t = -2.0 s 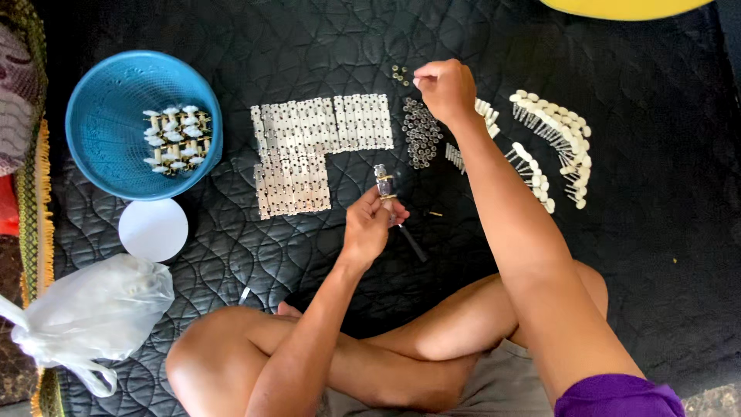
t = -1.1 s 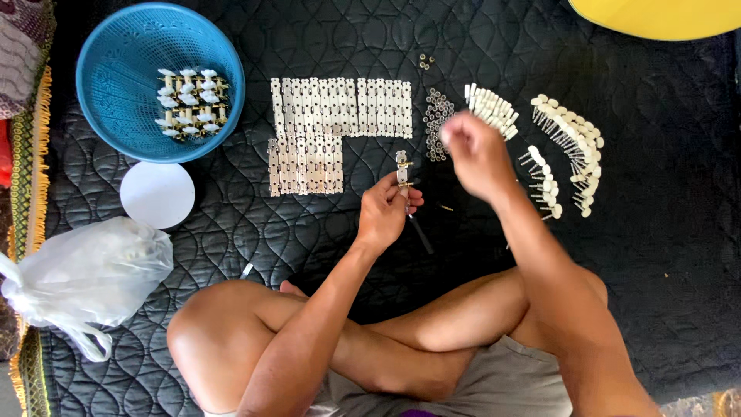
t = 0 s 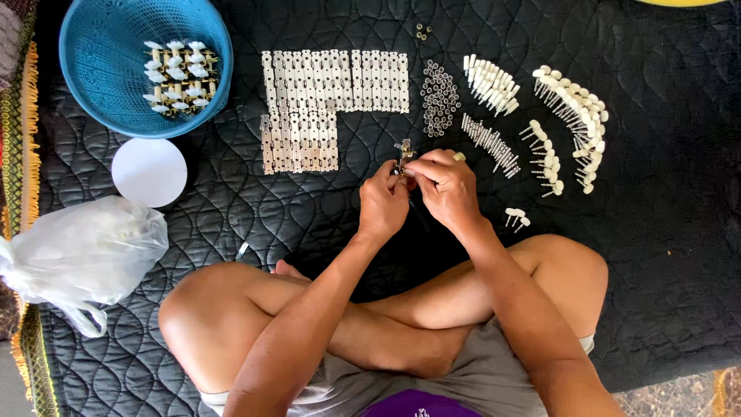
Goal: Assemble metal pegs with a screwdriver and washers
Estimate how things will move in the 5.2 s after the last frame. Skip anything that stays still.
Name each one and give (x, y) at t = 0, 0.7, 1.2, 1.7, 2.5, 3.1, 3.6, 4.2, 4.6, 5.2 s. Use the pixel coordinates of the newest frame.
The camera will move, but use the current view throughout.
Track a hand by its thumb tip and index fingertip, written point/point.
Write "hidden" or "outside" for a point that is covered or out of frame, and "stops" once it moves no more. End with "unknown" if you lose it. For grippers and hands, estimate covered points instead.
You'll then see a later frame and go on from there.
metal tuner plate assembly: (404, 160) (406, 160) (407, 161) (407, 160) (406, 159) (406, 159) (399, 160) (383, 152) stops
black-handled screwdriver: (419, 217) (419, 217) (419, 217) (419, 217) (419, 217) (419, 217) (419, 217) (437, 171) (437, 175) (431, 175)
left hand: (404, 180)/(398, 162) (403, 181)/(396, 161) (402, 181)/(396, 162) (401, 181)/(394, 161) (399, 180)/(392, 157) (402, 180)/(397, 161) (401, 173)/(398, 160) (388, 164)/(379, 151) stops
right hand: (408, 167)/(405, 171) (411, 166)/(404, 170) (410, 165)/(406, 167) (407, 169)/(407, 169) (406, 166)/(404, 166) (406, 169)/(407, 166) (434, 161)/(430, 157) (434, 183)/(435, 164) (438, 183)/(426, 171) (430, 179)/(425, 170)

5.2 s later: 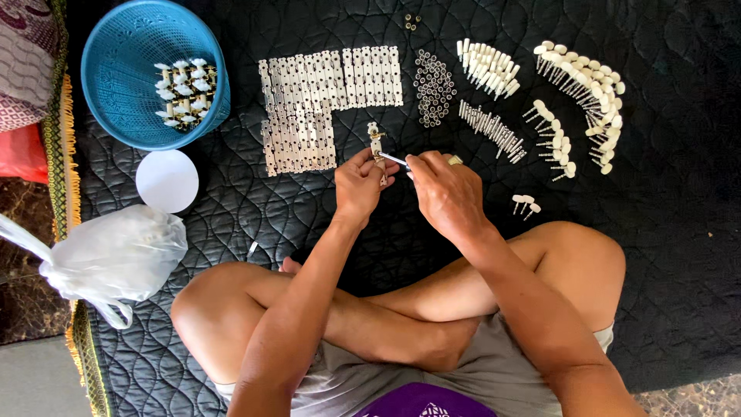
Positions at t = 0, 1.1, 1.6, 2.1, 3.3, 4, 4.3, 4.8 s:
black-handled screwdriver: (411, 166) (410, 167) (414, 161) (410, 164) (429, 168) (431, 164) (432, 160) (421, 168)
left hand: (380, 164)/(375, 150) (365, 161)/(353, 133) (366, 160)/(353, 133) (364, 160)/(353, 132) (368, 162)/(364, 137) stops
right hand: (413, 170)/(408, 161) (409, 174)/(411, 161) (418, 166)/(410, 158) (413, 166)/(412, 162) (413, 173)/(422, 162) (418, 169)/(422, 180) (413, 172)/(420, 169) (406, 174)/(398, 179)

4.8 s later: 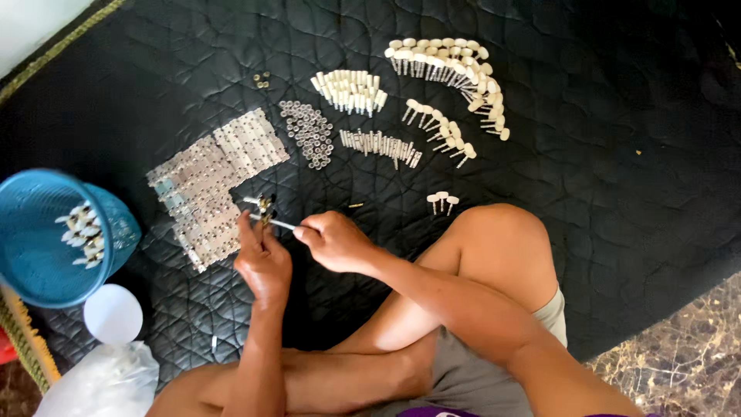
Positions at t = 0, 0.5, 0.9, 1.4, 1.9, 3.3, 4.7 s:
metal tuner plate assembly: (265, 214) (242, 218) (244, 221) (258, 219) (273, 221) stops
black-handled screwdriver: (300, 229) (315, 239) (339, 251) stops
small brass pin: (357, 205) (357, 205) (336, 211) (307, 220) (289, 237) (293, 233) hidden
left hand: (265, 228)/(248, 212) (250, 229)/(231, 216) (252, 229)/(241, 206) (262, 230)/(257, 205) (278, 234)/(275, 208) stops
right hand: (298, 234)/(298, 238) (316, 254)/(320, 236) (328, 226)/(325, 218) (307, 219)/(303, 206) (293, 241)/(286, 231) (298, 229)/(306, 240) (411, 167)/(418, 151)

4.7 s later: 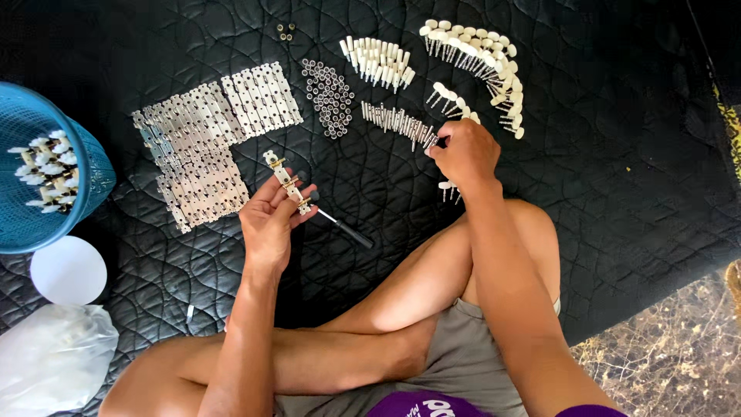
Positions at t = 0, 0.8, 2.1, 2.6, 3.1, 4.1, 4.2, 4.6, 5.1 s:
silver metal peg: (432, 146) (433, 143) (434, 150) (434, 153) (435, 118) (378, 140) (375, 141) (362, 152) (328, 187)
left hand: (297, 198)/(288, 171) (297, 199)/(288, 171) (298, 200)/(291, 172) (299, 200)/(292, 172) (308, 200)/(301, 174) (308, 199)/(303, 174) (309, 198)/(302, 175) (306, 192)/(297, 173) (304, 192)/(296, 171)
right hand: (431, 152)/(440, 137) (432, 152)/(436, 140) (433, 158)/(440, 147) (430, 161)/(432, 150) (435, 114)/(438, 107) (378, 148)/(381, 126) (376, 148)/(378, 125) (363, 154)/(367, 140) (331, 183)/(326, 174)

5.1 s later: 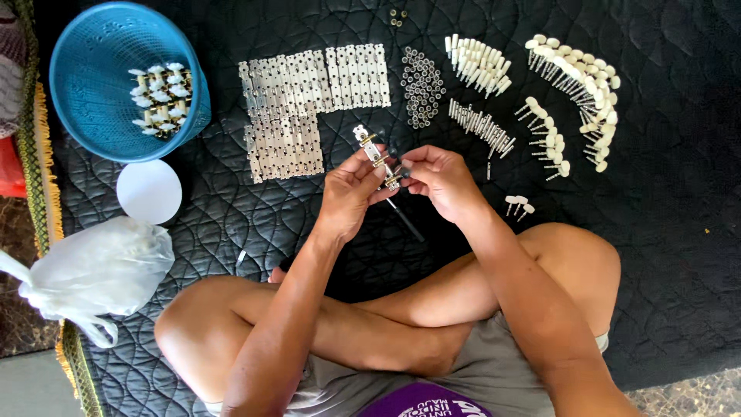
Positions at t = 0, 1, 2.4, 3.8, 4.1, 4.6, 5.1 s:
metal tuner plate assembly: (376, 156) (374, 160) (385, 189) (381, 174) stops
small brass gear washer: (399, 23) (399, 23) (399, 23) (399, 23) (401, 19) (395, 143) (375, 159)
left hand: (385, 169)/(381, 147) (382, 164)/(374, 153) (388, 179)/(396, 176) (383, 163)/(387, 179) (380, 158)/(382, 178) (379, 159)/(389, 160) (382, 164)/(386, 158)
right hand: (406, 168)/(403, 158) (387, 176)/(386, 167) (394, 169)/(386, 169) (411, 8)/(402, 6) (408, 14)/(399, 17) (401, 143)/(394, 132) (383, 159)/(379, 159)

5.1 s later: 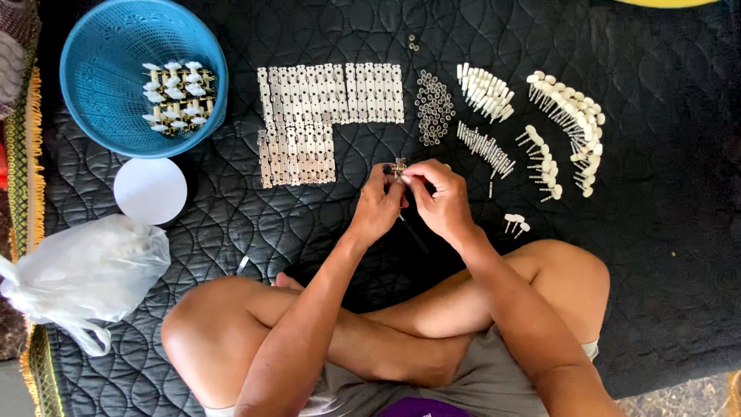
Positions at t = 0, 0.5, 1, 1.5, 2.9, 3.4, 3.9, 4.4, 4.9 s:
metal tuner plate assembly: (398, 185) (398, 186) (401, 188) (398, 192) (396, 195) (396, 196) (389, 190) stops
black-handled screwdriver: (412, 233) (412, 233) (412, 233) (412, 233) (412, 233) (412, 233) (409, 226) (438, 180) (422, 195)
left hand: (401, 178)/(402, 174) (399, 181)/(400, 178) (400, 184)/(398, 180) (398, 188)/(401, 189) (396, 187)/(397, 186) (395, 187)/(395, 184) (389, 182)/(384, 177) stops
right hand: (406, 174)/(404, 174) (403, 173)/(397, 178) (402, 179)/(410, 166) (400, 181)/(403, 170) (399, 182)/(402, 172) (401, 180)/(402, 172) (400, 229)/(407, 205) (438, 192)/(429, 170) (428, 204)/(414, 192)

